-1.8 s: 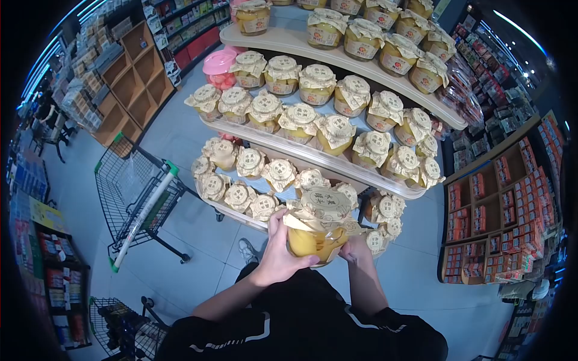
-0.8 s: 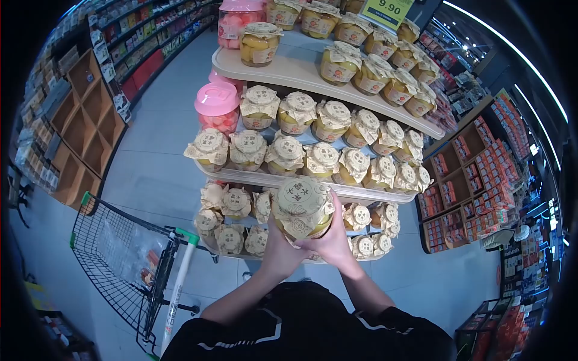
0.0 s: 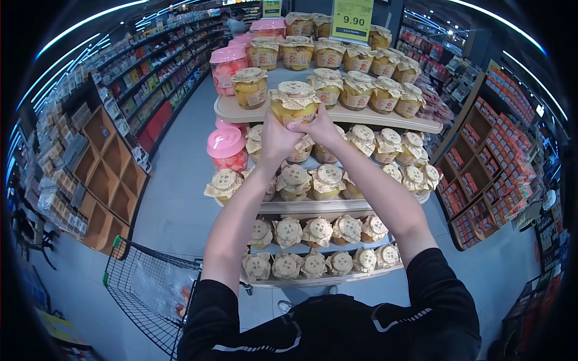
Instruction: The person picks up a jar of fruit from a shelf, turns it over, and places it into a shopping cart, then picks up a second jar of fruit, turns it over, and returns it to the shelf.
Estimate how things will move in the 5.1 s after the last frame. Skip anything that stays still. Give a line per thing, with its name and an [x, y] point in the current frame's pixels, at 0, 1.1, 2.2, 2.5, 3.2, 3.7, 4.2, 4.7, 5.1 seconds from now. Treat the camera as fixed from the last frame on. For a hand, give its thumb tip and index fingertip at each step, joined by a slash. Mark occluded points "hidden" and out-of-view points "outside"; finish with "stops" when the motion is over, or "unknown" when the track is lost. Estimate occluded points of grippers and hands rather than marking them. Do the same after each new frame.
paper-topped jar of yellow fruit slices: [294, 105] [292, 95] [288, 88] [287, 92] [287, 92] [287, 92] hidden hidden hidden
wire shopping cart with green trim: [154, 293] [154, 293] [154, 293] [154, 293] [154, 293] [169, 300] [162, 300] [154, 296] [149, 289]
left hand: [307, 128]/[280, 106] [303, 115]/[283, 94] [297, 108]/[270, 94] [285, 112]/[270, 98] [234, 296]/[219, 300] [205, 294]/[192, 297] [198, 294]/[197, 291] [186, 290]/[182, 289] [176, 278]/[173, 280]
right hand: [289, 127]/[309, 103] [290, 110]/[312, 90] [295, 106]/[307, 104] [292, 115]/[303, 108] [293, 120]/[300, 110] [291, 125]/[300, 113] [282, 130]/[297, 111] [275, 133]/[288, 115] [272, 135]/[283, 121]

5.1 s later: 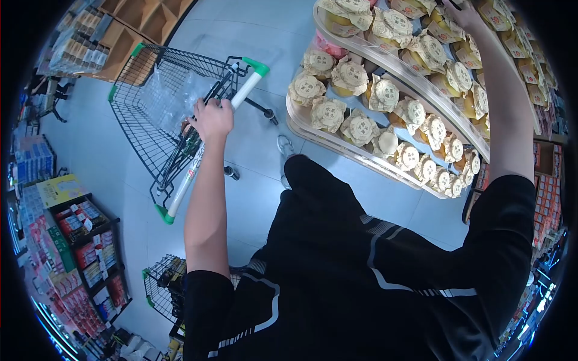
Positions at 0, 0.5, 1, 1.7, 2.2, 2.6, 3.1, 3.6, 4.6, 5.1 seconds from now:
paper-topped jar of pale yellow fruit: [306, 89] [306, 89] [306, 89] [300, 85] [299, 85] [300, 83] [299, 71] [183, 54] [202, 90] [209, 91]
wire shopping cart with green trim: [172, 116] [154, 73] [151, 52] [133, 74] [122, 88] [124, 83] [106, 90] [94, 112] [118, 85] [144, 69]
left hand: [224, 102]/[216, 103] [206, 75]/[202, 77] [201, 62]/[198, 63] [197, 82]/[194, 83] [195, 105]/[190, 103] [198, 105]/[194, 103] [186, 105]/[183, 99] [150, 141]/[141, 140] [157, 141]/[147, 134] [156, 136]/[148, 128]
right hand: [445, 1]/[459, 0] [447, 2]/outside outside/[465, 2] [288, 86]/[306, 67] [283, 86]/[301, 64] [283, 83]/[296, 64] [267, 63]/[279, 39] [149, 48]/[154, 30] [197, 90]/[190, 87] [201, 88]/[198, 86]

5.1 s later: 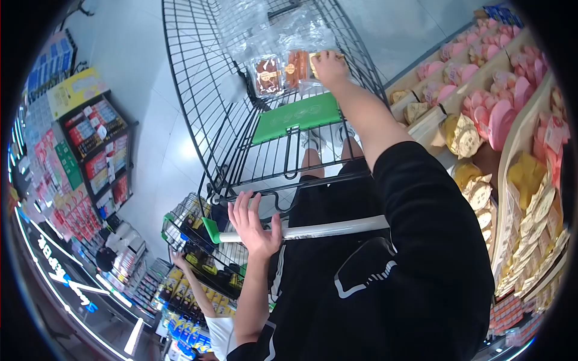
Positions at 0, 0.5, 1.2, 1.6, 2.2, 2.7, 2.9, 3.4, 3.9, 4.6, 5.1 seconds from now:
paper-topped jar of pale yellow fruit: [323, 65] [362, 153] stops
paper-topped jar of orange mandarin segments: [472, 255] [472, 255] [472, 255] [472, 255] [472, 255] [472, 255] [472, 255] [472, 255] [505, 211] [508, 230] [495, 297]
wire shopping cart with green trim: [275, 90] [260, 65] [265, 67] [265, 64] [281, 126] [290, 176] [294, 179] [296, 184] [301, 196] [318, 201] [324, 195]
left hand: [275, 215]/[259, 195] [280, 226]/[265, 210] [308, 254]/[288, 225] [317, 259]/[289, 227] [338, 301]/[330, 301] [389, 301]/[401, 300] [393, 294]/[405, 288] [401, 294]/[408, 286] [407, 300]/[409, 296] [419, 298]/[425, 289] [446, 321]/[459, 317]
right hand: [322, 69]/[317, 60] [292, 120]/[291, 104] [367, 254]/[368, 251] [373, 255]/[371, 255] [381, 269]/[380, 268] [384, 268]/[383, 266] [395, 274]/[394, 271] [488, 270]/[498, 268] [502, 235]/[520, 219] [505, 258]/[523, 245] [489, 332]/[510, 314]

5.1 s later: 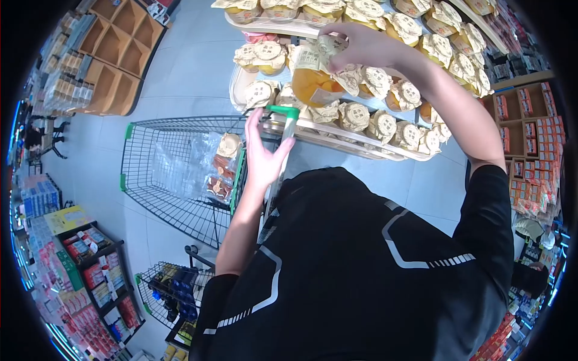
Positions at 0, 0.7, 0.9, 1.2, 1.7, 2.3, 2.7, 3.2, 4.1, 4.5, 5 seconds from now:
paper-topped jar of orange mandarin segments: [320, 72] [295, 99] [305, 94] [350, 95] [372, 98] [393, 102] [398, 105] [391, 104] [390, 114] [390, 118] [395, 124]
left hand: [292, 139]/[261, 110] [281, 141]/[280, 103] [300, 134]/[291, 98] [363, 123]/[339, 95] [346, 211]/outside unknown
right hand: [335, 67]/[325, 39] [315, 14]/[305, 40] [371, 61]/[325, 60] [397, 90]/[358, 78] [425, 91]/[379, 76] [445, 104]/[405, 86] [444, 107]/[410, 89] [438, 106]/[402, 86] unknown

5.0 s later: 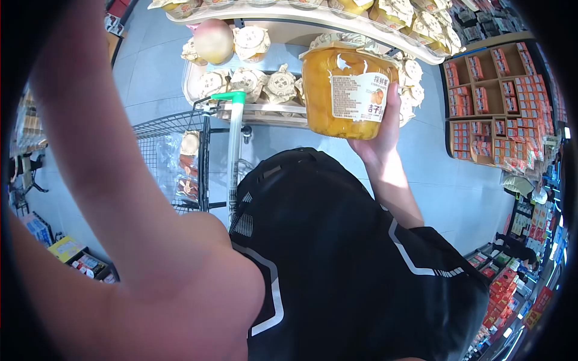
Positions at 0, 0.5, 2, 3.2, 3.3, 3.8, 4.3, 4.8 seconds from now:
paper-topped jar of orange mandarin segments: [350, 88] [355, 87] [348, 88] [391, 81] [394, 80] [397, 78] [391, 92] [345, 144]
right hand: [397, 83]/[355, 67] [401, 84]/[361, 68] [396, 82]/[356, 67] [431, 83]/[392, 65] [435, 82]/[396, 62] [433, 74]/[391, 58] [434, 84]/[387, 63] [404, 117]/[343, 102]

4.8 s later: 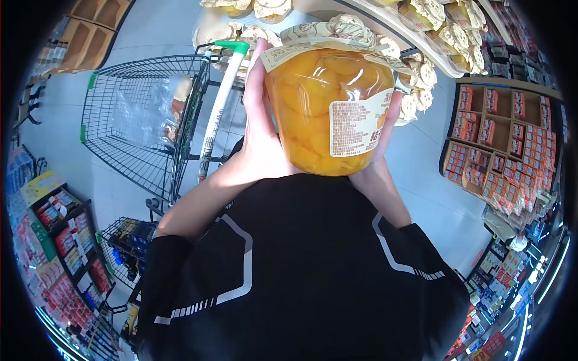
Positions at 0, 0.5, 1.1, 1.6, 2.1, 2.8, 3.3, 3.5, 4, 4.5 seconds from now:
paper-topped jar of orange mandarin segments: [331, 101] [300, 127] [295, 158] [402, 190] [443, 189] [439, 146] [414, 90] [405, 79] [395, 78] [376, 64]
left hand: [331, 137]/[256, 59] [308, 182]/[215, 89] [300, 206]/[225, 124] [385, 224]/[394, 163] [425, 214]/[447, 165] [426, 175]/[433, 114] [408, 132]/[382, 46] [397, 121]/[368, 33] [382, 119]/[358, 28] [365, 106]/[328, 18]
right hand: [403, 91]/[341, 63] [384, 117]/[321, 87] [366, 149]/[320, 127] [448, 200]/[412, 159] [465, 193]/[454, 172] [471, 151]/[440, 124] [460, 96]/[415, 76] [454, 88]/[409, 67] [443, 93]/[402, 68] [433, 77]/[392, 51]

